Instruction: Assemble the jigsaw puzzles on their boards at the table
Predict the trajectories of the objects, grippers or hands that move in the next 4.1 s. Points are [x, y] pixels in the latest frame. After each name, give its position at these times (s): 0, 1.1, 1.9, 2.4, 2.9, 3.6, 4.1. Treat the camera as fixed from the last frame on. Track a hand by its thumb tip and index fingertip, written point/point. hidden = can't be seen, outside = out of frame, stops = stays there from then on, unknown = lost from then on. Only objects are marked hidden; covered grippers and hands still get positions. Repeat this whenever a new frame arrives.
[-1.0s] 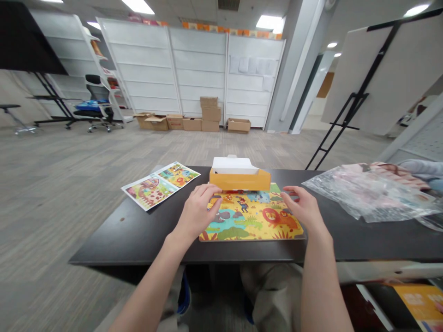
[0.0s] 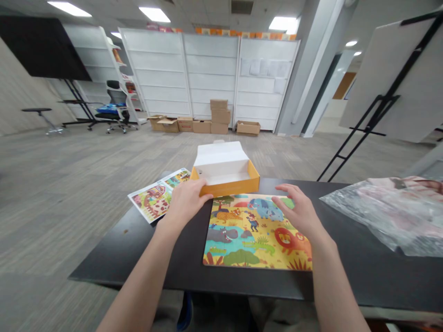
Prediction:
open yellow cardboard box: [224, 175] [165, 206] [164, 203] [162, 210] stops
safari animal jigsaw puzzle: [259, 230] [256, 229] [259, 228] [260, 230] [262, 230] [266, 221] [262, 220]
green and teal puzzle piece: [221, 254] [221, 254] [221, 254] [221, 254] [221, 254] [221, 254] [231, 240]
left hand: [209, 194]/[205, 189] [156, 233]/[155, 233] [174, 222]/[177, 220] [217, 239]/[215, 230] [215, 269]/[218, 238] [225, 252]/[228, 235] [222, 248]/[231, 242]
right hand: [274, 197]/[274, 191] [250, 223]/[250, 224] [244, 226]/[247, 218] [243, 226]/[248, 217] [246, 224]/[249, 216] [251, 214]/[252, 209] [243, 238]/[243, 225]

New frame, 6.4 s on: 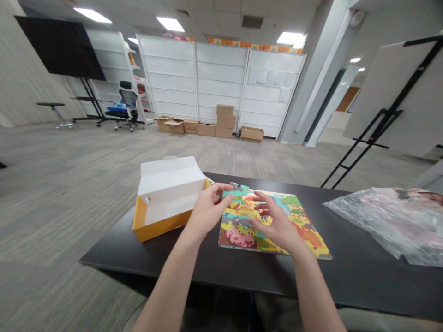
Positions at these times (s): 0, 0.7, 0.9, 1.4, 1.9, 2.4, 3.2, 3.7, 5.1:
green and teal puzzle piece: [235, 193] [190, 204] [190, 204] [190, 204] [190, 204] [190, 204] [190, 204] [190, 204] hidden
teal and yellow hippo puzzle piece: [239, 220] [239, 220] [239, 220] [237, 219] [238, 217] [243, 216] [237, 207] [239, 204] [192, 204]
left hand: [235, 194]/[232, 190] [190, 193]/[191, 188] [225, 205]/[227, 203] [223, 221]/[225, 215] [229, 215]/[230, 209] [232, 214]/[237, 206] [230, 208]/[231, 200] [239, 205]/[233, 191] [264, 253]/[265, 233]
right hand: [252, 219]/[252, 194] [253, 224]/[251, 216] [253, 225]/[250, 217] [249, 224]/[246, 219] [250, 224]/[247, 222] [249, 228]/[245, 217] [249, 218]/[250, 198] [245, 216]/[248, 197] [276, 230]/[274, 228]

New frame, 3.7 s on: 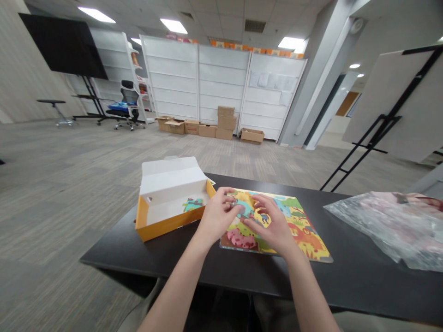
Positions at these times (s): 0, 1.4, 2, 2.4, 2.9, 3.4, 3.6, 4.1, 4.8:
teal and yellow hippo puzzle piece: [242, 206] [188, 205] stops
green foliage puzzle piece: hidden [263, 241] [264, 240] [265, 238] [263, 239] [222, 193] [195, 192] [197, 200] [197, 200]
left hand: [241, 206]/[235, 193] [265, 255]/[266, 235] [265, 253]/[271, 235] [269, 251]/[272, 232] [264, 256]/[271, 235] [229, 202]/[226, 189] [198, 196]/[193, 186] [255, 233]/[256, 223] [256, 228]/[259, 226]
right hand: [246, 218]/[250, 198] [277, 232]/[275, 231] [278, 235]/[274, 229] [278, 231]/[273, 228] [278, 229]/[271, 227] [278, 228]/[271, 227] [276, 228]/[270, 228] stops

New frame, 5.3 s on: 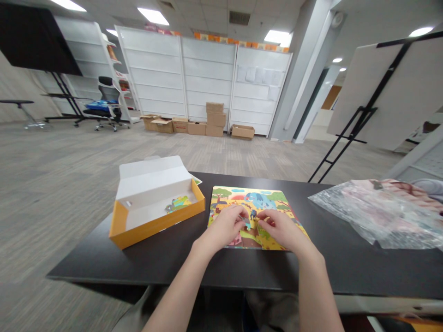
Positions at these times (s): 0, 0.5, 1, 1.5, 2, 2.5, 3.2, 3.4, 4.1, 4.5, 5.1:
safari animal jigsaw puzzle: [266, 210] [266, 210] [266, 210] [266, 210] [267, 214] [275, 227] [272, 228] [272, 229] stops
yellow explorer puzzle piece: [251, 219] [178, 188] [180, 195] [181, 202] stops
orange jeep puzzle section: [229, 207] [229, 207] [229, 207] [230, 207] [231, 211] [233, 225] [233, 224] [233, 225] [233, 224] stops
green tree puzzle piece: [223, 193] [223, 193] [223, 193] [221, 193] [221, 197] [222, 209] stops
left hand: [241, 224]/[247, 221] [174, 192]/[173, 190] [206, 198]/[209, 196] [220, 216]/[218, 214] [216, 216]/[217, 213] [220, 233]/[220, 220] [221, 232]/[221, 223] [220, 231]/[221, 222] [222, 229]/[222, 222] [221, 228]/[223, 220] [221, 230]/[226, 217]
right hand: [260, 221]/[256, 221] [260, 221]/[257, 221] [251, 218]/[248, 218] [257, 218]/[255, 213] [260, 224]/[256, 227] [269, 239]/[265, 240] [263, 233]/[260, 232] [248, 222]/[248, 224] [236, 230]/[234, 225] [233, 230]/[230, 231] [233, 231]/[224, 219]

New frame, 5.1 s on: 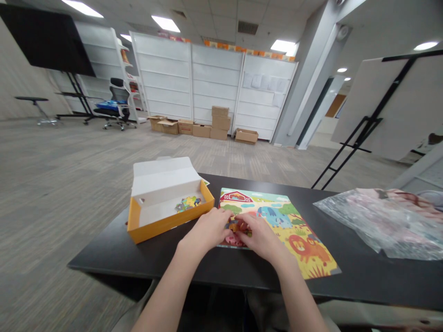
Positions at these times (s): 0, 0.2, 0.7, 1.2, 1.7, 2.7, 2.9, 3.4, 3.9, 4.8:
orange jeep puzzle section: [237, 225] [237, 225] [236, 226] [236, 226] [238, 223] [247, 222] stops
left hand: [229, 231]/[234, 218] [229, 231]/[233, 219] [230, 224]/[224, 217] [226, 221]/[224, 211] [225, 222]/[228, 211] [234, 215]/[235, 217] [244, 214]/[242, 220] [245, 215]/[244, 221] [242, 217]/[240, 224] [240, 214]/[238, 226]
right hand: [241, 232]/[233, 220] [241, 232]/[233, 224] [240, 232]/[237, 232] [241, 233]/[238, 236] [240, 232]/[236, 216] [245, 227]/[242, 209] [246, 226]/[241, 210] [244, 222]/[237, 210] [245, 229]/[238, 211] [255, 229]/[245, 214]

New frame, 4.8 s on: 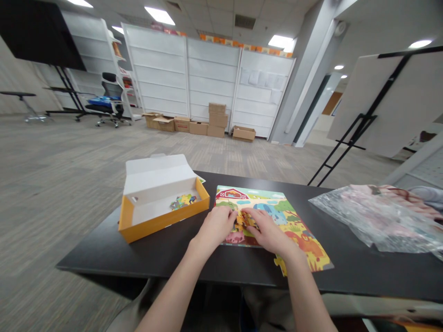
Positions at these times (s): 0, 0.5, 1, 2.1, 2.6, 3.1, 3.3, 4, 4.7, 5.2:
safari animal jigsaw puzzle: [285, 230] [285, 230] [285, 230] [285, 230] [285, 230] [285, 230] [285, 230] [298, 231] [296, 231] [296, 235]
orange jeep puzzle section: [244, 219] [244, 219] [199, 182] [164, 209] [164, 209] [164, 209] [164, 209] [164, 209] [164, 209] hidden
green tree puzzle piece: [227, 207] [227, 207] [227, 207] [230, 207] [208, 196] [171, 200] [171, 200] [171, 200] [171, 200] hidden
cream sky puzzle piece: hidden hidden [246, 206] [246, 206] [246, 206] [246, 206] [244, 207] [243, 208] [243, 207] [185, 191]
left hand: [235, 211]/[233, 223] [234, 210]/[230, 222] [195, 184]/[188, 172] [226, 213]/[224, 204] [210, 200]/[205, 192] [223, 202]/[224, 196] [233, 215]/[234, 205] [233, 214]/[234, 203] [236, 212]/[238, 200] [179, 192]/[175, 182]
right hand: [250, 227]/[240, 212] [247, 228]/[242, 210] [248, 216]/[248, 203] [248, 222]/[244, 222] [247, 223]/[244, 222] [247, 223]/[245, 224] [247, 224]/[245, 226] [249, 227]/[241, 220] [248, 225]/[245, 214] [260, 221]/[257, 220]

